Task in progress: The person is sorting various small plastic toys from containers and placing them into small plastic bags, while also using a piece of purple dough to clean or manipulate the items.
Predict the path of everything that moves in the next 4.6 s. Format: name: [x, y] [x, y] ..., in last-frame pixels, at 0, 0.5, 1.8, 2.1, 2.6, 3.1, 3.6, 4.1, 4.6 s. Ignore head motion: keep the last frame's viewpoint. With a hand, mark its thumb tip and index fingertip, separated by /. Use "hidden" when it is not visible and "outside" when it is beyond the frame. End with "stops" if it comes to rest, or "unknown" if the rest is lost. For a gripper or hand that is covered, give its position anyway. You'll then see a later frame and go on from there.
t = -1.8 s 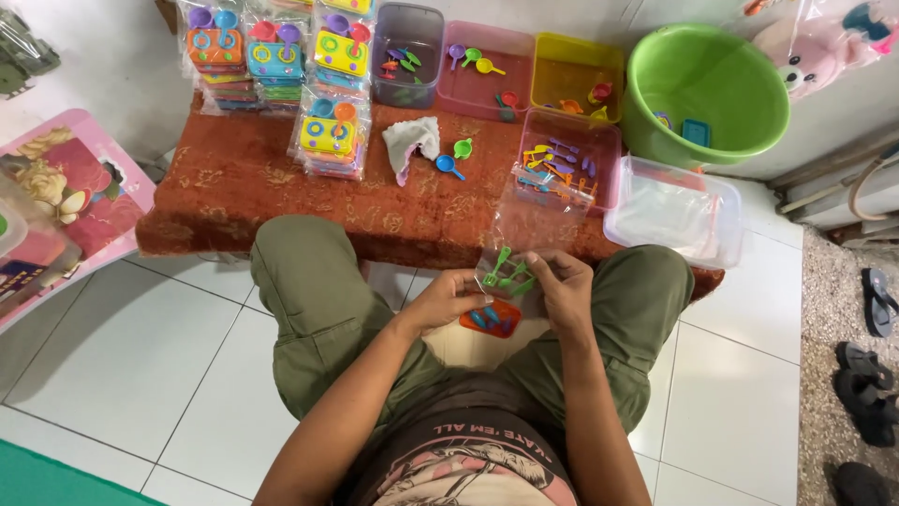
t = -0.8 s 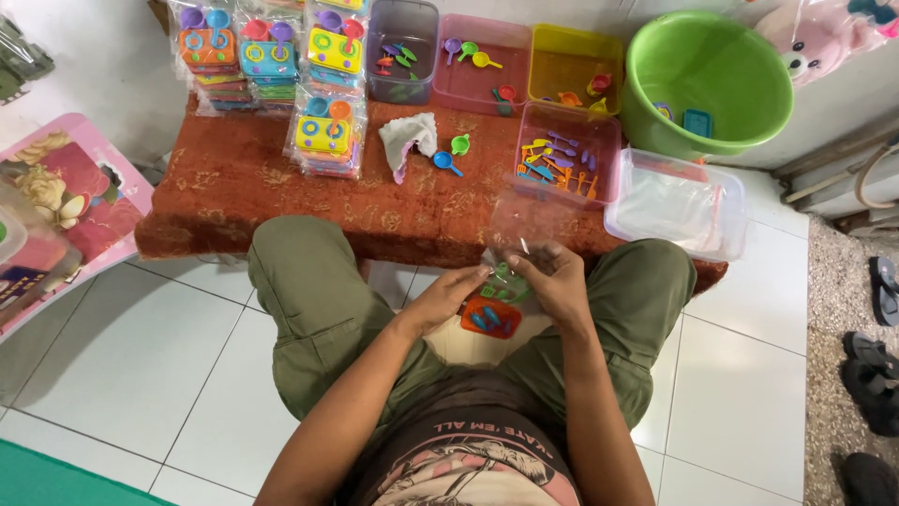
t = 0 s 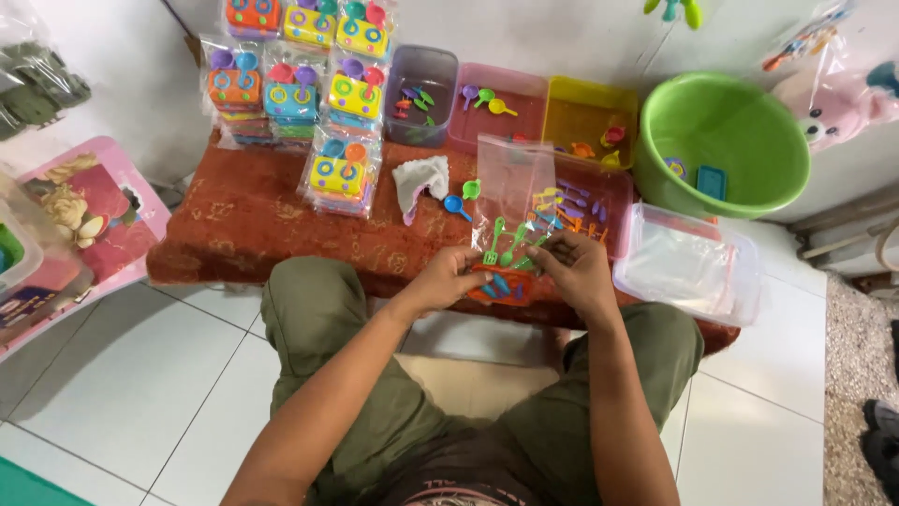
clear plastic bag with orange toy stove and utensils: [511, 225] [513, 134] [524, 171] [522, 176] [529, 167] [530, 173] [534, 169] [535, 169] [538, 160]
left hand: [491, 281]/[499, 261] [494, 169]/[505, 147] [504, 167]/[494, 205] [506, 163]/[487, 203] [506, 206]/[519, 173] [504, 211]/[513, 194] [513, 204]/[519, 191] [515, 198]/[518, 194] [531, 205]/[502, 141]
right hand: [530, 255]/[537, 249] [534, 144]/[539, 145] [521, 166]/[530, 156] [518, 173]/[525, 166] [546, 145]/[545, 146] [528, 162]/[533, 158] [535, 154]/[541, 146] [544, 149]/[543, 147] [544, 143]/[552, 149]

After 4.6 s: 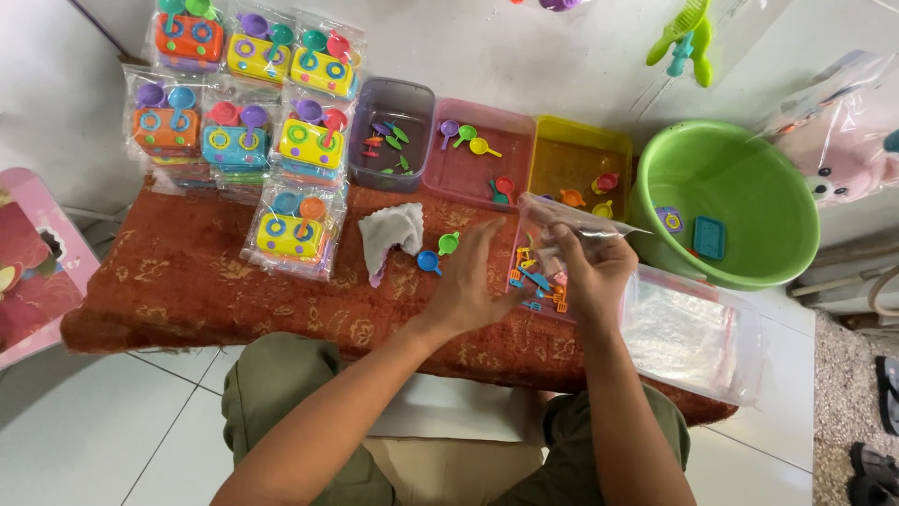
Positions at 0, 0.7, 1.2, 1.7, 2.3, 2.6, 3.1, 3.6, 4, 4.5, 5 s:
clear plastic bag with orange toy stove and utensils: [548, 242] [404, 182] [413, 182] [409, 179] [471, 203] [504, 230] [489, 247] [478, 222] [473, 251] [479, 254] [486, 252]
small blue toy pan: [428, 261] [428, 261] [433, 272] [441, 257] [507, 216] [523, 223] [537, 213] [552, 203] [578, 191] [521, 230] [507, 251]
left hand: [538, 294]/[505, 217] [394, 178]/[401, 179] [415, 178]/[413, 169] [397, 169]/[407, 174] [474, 208]/[488, 213] [494, 238]/[495, 258] [481, 219]/[494, 200] [473, 205]/[483, 202] [491, 232]/[497, 229] [497, 242]/[502, 237] [497, 233]/[506, 229]
right hand: [555, 223]/[565, 230] [442, 262]/[435, 255] [439, 276]/[430, 263] [448, 264]/[449, 250] [497, 230]/[513, 207] [520, 224]/[526, 216] [505, 249]/[510, 242] [544, 214]/[560, 196] [555, 217]/[587, 187] [513, 227]/[522, 219] [516, 235]/[549, 185]

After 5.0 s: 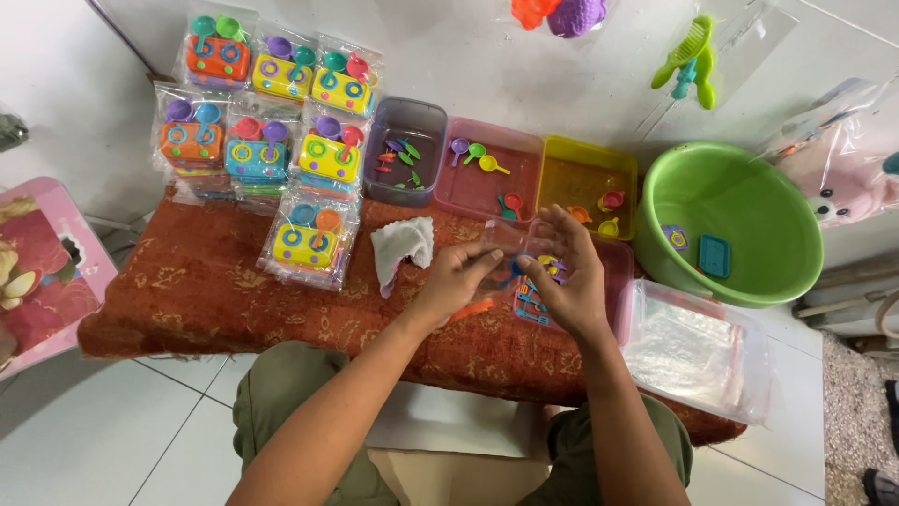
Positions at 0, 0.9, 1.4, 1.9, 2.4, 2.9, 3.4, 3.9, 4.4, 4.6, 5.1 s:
clear plastic bag with orange toy stove and utensils: [494, 270] [532, 258] [534, 249] [535, 248] [535, 250] [543, 246] [541, 246] [536, 245] [505, 224] stops
small blue toy pan: [515, 268] [544, 261] [543, 252] [532, 264] [525, 270] [533, 270] [526, 272] [520, 280] [508, 251] stops
left hand: [506, 252]/[514, 248] [511, 304]/[520, 288] [513, 303]/[519, 287] [509, 302]/[518, 281] [508, 300]/[517, 276] [512, 301]/[520, 276] [514, 299]/[522, 275] [515, 293]/[524, 274] [502, 260]/[506, 252] [508, 266]/[512, 255] [497, 257]/[502, 254]
right hand: [524, 254]/[555, 206] [551, 244]/[558, 223] [546, 249]/[545, 237] [530, 254]/[537, 240] [529, 264]/[534, 256] [540, 247]/[545, 236] [532, 251]/[539, 236] [530, 253]/[539, 229] [520, 269]/[532, 228] [515, 261]/[529, 242] [522, 256]/[529, 241]

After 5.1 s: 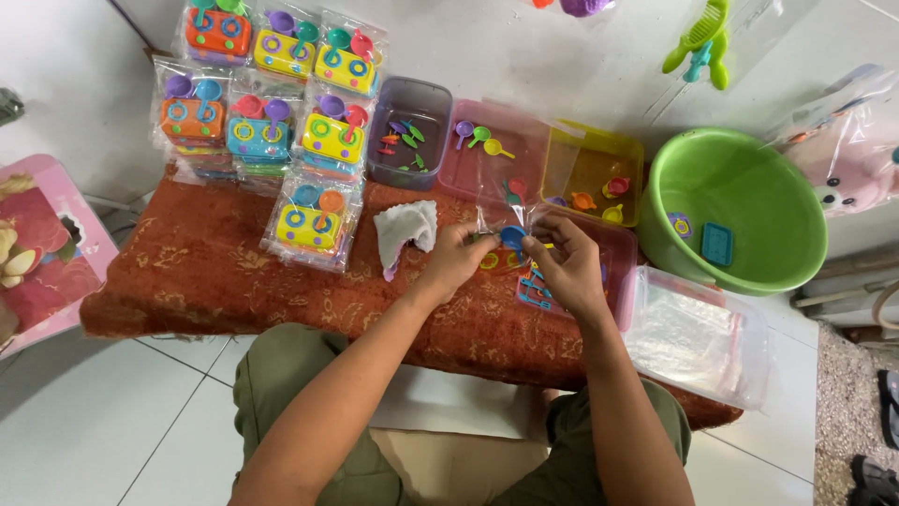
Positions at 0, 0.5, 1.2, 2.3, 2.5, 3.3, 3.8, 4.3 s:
clear plastic bag with orange toy stove and utensils: [511, 208] [514, 210] [443, 175] [477, 194] [476, 205] [482, 218] [439, 234] [473, 248]
small blue toy pan: [513, 239] [521, 244] [445, 179] [473, 204] [473, 214] [482, 227] [452, 248] [461, 293]
small green toy pot: [461, 240] [461, 240] [461, 240] hidden hidden hidden hidden [519, 211]
left hand: [501, 240]/[506, 237] [501, 245]/[502, 254] [407, 160]/[427, 165] [452, 181]/[462, 185] [459, 197]/[459, 195] [474, 217]/[469, 204] [416, 155]/[437, 158] [491, 220]/[495, 223]
right hand: [526, 239]/[533, 224] [526, 240]/[538, 214] [469, 275]/[469, 255] [497, 230]/[498, 232] [486, 241]/[491, 252] [488, 258]/[495, 263] [465, 281]/[477, 286] [521, 222]/[527, 207]

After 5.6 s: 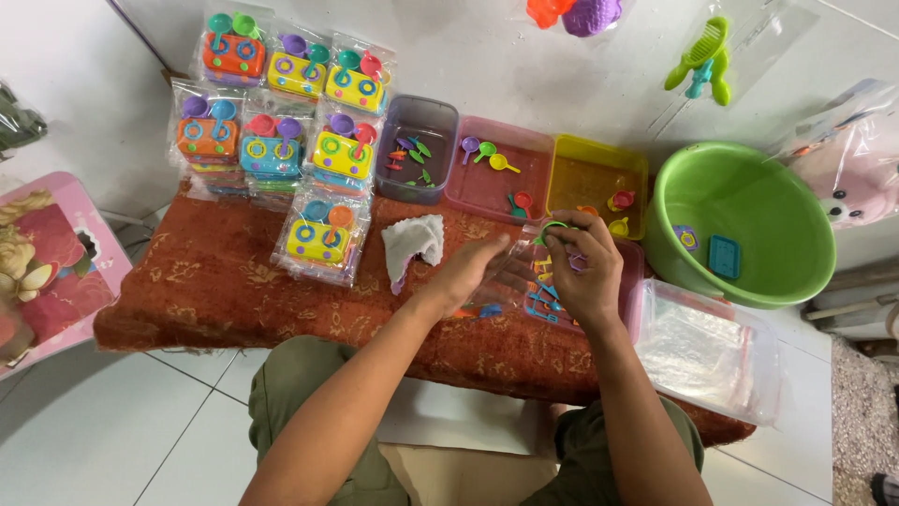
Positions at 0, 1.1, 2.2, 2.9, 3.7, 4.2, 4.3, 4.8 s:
clear plastic bag with orange toy stove and utensils: [503, 274] [505, 275] [549, 260] [558, 259] [547, 229] [547, 214] [542, 214] [537, 212]
small blue toy pan: [489, 311] [506, 309] [540, 284] [543, 289] [543, 275] [549, 257] stops
small green toy pot: [552, 232] [534, 254] [583, 230] [575, 232] [514, 259] [519, 243] stops
left hand: [513, 232]/[534, 261] [516, 248]/[525, 249] [525, 294]/[527, 267] [526, 297]/[532, 275] [530, 286]/[530, 243] [498, 234]/[511, 227] [503, 235]/[519, 226] [506, 236]/[522, 231]
right hand: [545, 238]/[546, 233] [556, 239]/[556, 217] [591, 228]/[599, 220] [589, 235]/[591, 232] [544, 249]/[547, 244] [531, 260]/[541, 238] [534, 259]/[539, 247] [532, 252]/[537, 246]

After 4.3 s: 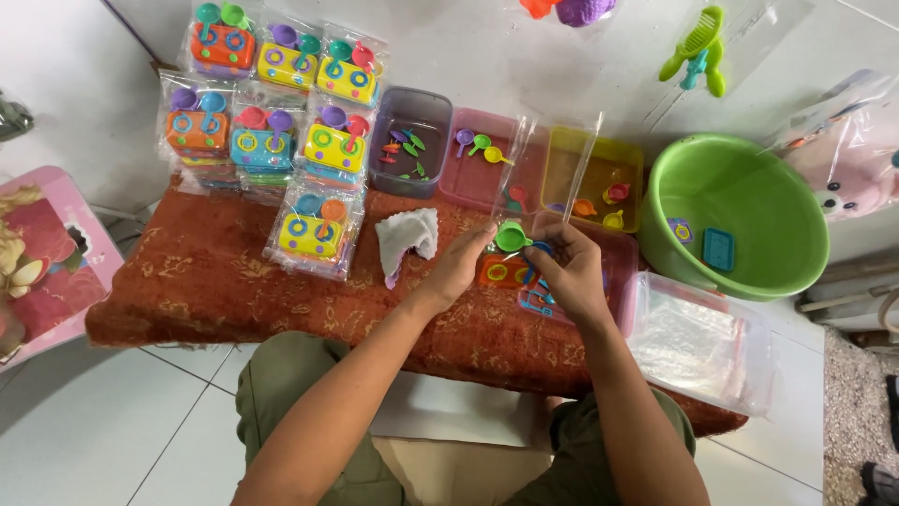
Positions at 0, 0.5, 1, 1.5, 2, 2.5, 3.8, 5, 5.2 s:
clear plastic bag with orange toy stove and utensils: [534, 208] [529, 206] [539, 220] [523, 303] [521, 327] [540, 279] [529, 212] [525, 239] [526, 228]
small blue toy pan: [539, 252] [543, 252] [540, 276] [527, 358] [523, 379] [545, 327] [544, 247] [546, 232] [545, 224]
small green toy pot: [511, 238] [511, 238] [519, 257] [507, 345] [499, 365] [515, 313] [517, 236] [516, 225] [515, 214]
left hand: [494, 230]/[511, 220] [498, 231]/[514, 226] [508, 253]/[523, 247] [508, 334]/[510, 325] [499, 350]/[502, 343] [511, 292]/[510, 276] [502, 219]/[504, 214] [517, 242]/[501, 205] [501, 239]/[487, 203]
right hand: [526, 253]/[531, 242] [524, 247]/[529, 241] [538, 255]/[540, 257] [535, 332]/[525, 332] [533, 355]/[533, 352] [565, 302]/[572, 289] [552, 232]/[566, 223] [540, 250]/[556, 219] [545, 244]/[560, 215]

